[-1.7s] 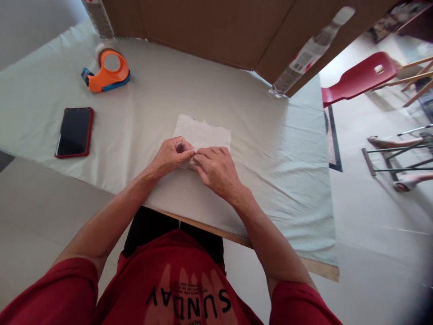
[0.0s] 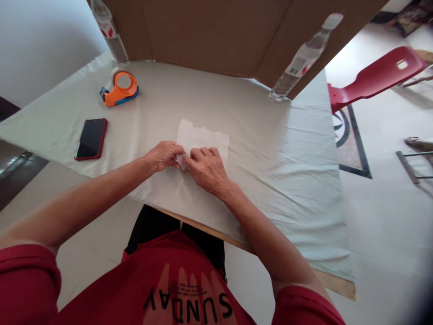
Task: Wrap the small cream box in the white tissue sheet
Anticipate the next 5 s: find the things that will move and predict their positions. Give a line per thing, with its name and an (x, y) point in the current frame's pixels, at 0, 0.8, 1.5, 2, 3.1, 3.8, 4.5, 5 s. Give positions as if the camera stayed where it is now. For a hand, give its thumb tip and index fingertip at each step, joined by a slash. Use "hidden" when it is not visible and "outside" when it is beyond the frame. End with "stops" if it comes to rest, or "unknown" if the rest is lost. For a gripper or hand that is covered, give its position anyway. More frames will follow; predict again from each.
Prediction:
white tissue sheet: (202, 144) (205, 147) (208, 152) (206, 150) (209, 152) (208, 148) (203, 143) (203, 146)
left hand: (186, 153)/(179, 151) (189, 157)/(194, 158) (192, 161)/(197, 159) (195, 161)/(198, 160) (198, 161)/(199, 162) (200, 163)/(201, 162) (201, 159)/(197, 158) (198, 161)/(206, 151)
right hand: (190, 163)/(188, 164) (201, 165)/(195, 158) (214, 164)/(231, 152) (214, 162)/(226, 146) (210, 160)/(222, 147) (207, 154)/(219, 141) (201, 169)/(202, 144) (212, 155)/(204, 150)

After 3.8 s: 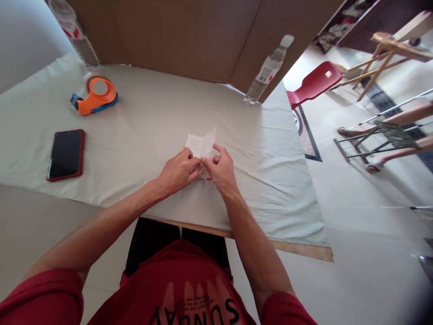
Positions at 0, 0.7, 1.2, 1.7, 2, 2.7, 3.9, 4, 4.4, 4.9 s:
white tissue sheet: (202, 152) (197, 147) (196, 150) (195, 152) (195, 152) (199, 166) (193, 164) (192, 164) (192, 161) (193, 159)
left hand: (197, 167)/(196, 166) (197, 163)/(192, 163) (194, 165)/(201, 155) (195, 165)/(201, 161) (195, 165)/(200, 161) (194, 165)/(194, 158) (190, 163)/(190, 166) (190, 161)/(187, 161) (188, 164)/(185, 156) (187, 160)/(187, 157)
right hand: (202, 158)/(210, 144) (198, 173)/(196, 148) (206, 158)/(198, 153) (204, 146)/(205, 144) (194, 141)/(197, 142) (201, 165)/(193, 164) (190, 175)/(191, 158) (189, 174)/(191, 156) (190, 167)/(192, 147) (191, 162)/(200, 141)

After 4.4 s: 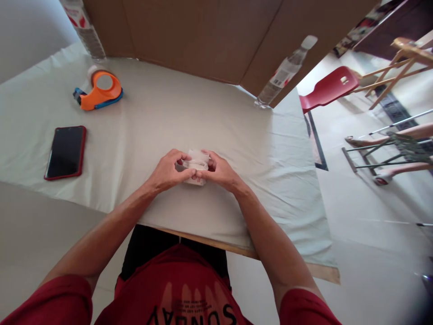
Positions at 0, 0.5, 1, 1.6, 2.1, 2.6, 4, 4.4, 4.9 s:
left hand: (193, 170)/(190, 161) (192, 166)/(191, 162) (193, 170)/(194, 156) (196, 167)/(196, 157) (194, 166)/(191, 149) (195, 166)/(194, 147) (196, 169)/(196, 148) stops
right hand: (195, 174)/(198, 151) (196, 168)/(206, 146) (196, 173)/(197, 154) (208, 156)/(205, 154) (204, 159)/(204, 161) (196, 175)/(201, 151) (200, 160)/(197, 153) (194, 155)/(196, 161) (195, 173)/(191, 164)

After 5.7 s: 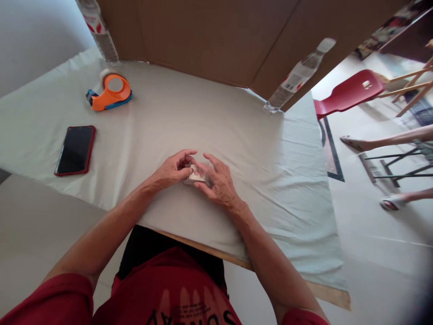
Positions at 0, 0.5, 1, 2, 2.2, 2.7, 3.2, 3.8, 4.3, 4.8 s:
small cream box: (198, 175) (197, 173) (196, 174) (199, 176) (201, 178) (205, 178) (205, 167) (204, 176) (204, 175) (201, 173)
white tissue sheet: (198, 174) (196, 174) (196, 175) (199, 176) (200, 176) (204, 174) (206, 156) (204, 163) stops
left hand: (193, 172)/(197, 153) (192, 170)/(196, 152) (174, 148)/(175, 141) (195, 184)/(200, 154) (196, 187)/(204, 158) (197, 185)/(204, 152) (197, 174)/(200, 152) (191, 163)/(198, 150) (200, 172)/(196, 159) (173, 153)/(174, 154)
right hand: (195, 182)/(196, 162) (197, 184)/(206, 158) (226, 163)/(226, 149) (203, 178)/(205, 161) (202, 174)/(200, 170) (211, 154)/(209, 160) (217, 127)/(215, 130) (216, 167)/(220, 172) (216, 160)/(216, 166) (231, 159)/(235, 166)

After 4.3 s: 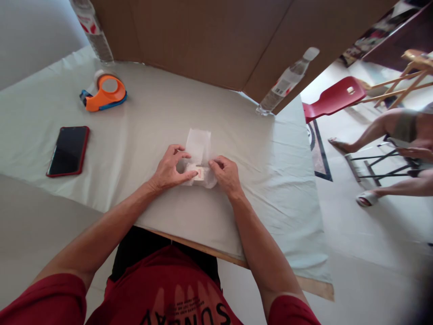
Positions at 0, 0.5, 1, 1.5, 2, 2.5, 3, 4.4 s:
small cream box: (198, 175) (195, 173) (195, 173) (195, 173) (245, 169) (248, 176) (248, 176) hidden
white tissue sheet: (199, 162) (201, 161) (199, 161) (195, 170) stops
left hand: (194, 172)/(190, 159) (168, 154)/(169, 155) (181, 162)/(185, 147) (182, 173)/(187, 156) (190, 191)/(193, 158) (190, 190)/(191, 158) (188, 177)/(187, 155) (187, 181)/(185, 158)
right hand: (209, 160)/(210, 166) (224, 160)/(228, 166) (212, 163)/(206, 168) (201, 187)/(199, 176) (236, 174)/(241, 160) (198, 190)/(190, 186) (205, 165)/(205, 155) (224, 165)/(226, 153)

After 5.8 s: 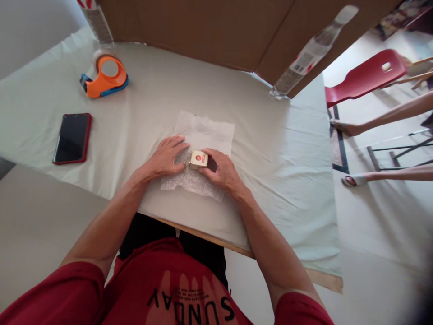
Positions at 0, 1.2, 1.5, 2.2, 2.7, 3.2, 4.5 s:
white tissue sheet: (200, 156) (206, 144) (205, 142) (201, 146) stops
left hand: (183, 164)/(189, 146) (197, 159)/(194, 160) (199, 156)/(195, 158) (200, 157)/(196, 159) (197, 154)/(194, 153) (182, 154)/(181, 149) (188, 157)/(182, 156)
right hand: (200, 167)/(199, 151) (212, 169)/(211, 149) (209, 160)/(212, 161) (218, 154)/(216, 153) (200, 165)/(195, 164) (193, 167)/(191, 160) (192, 166)/(192, 160)

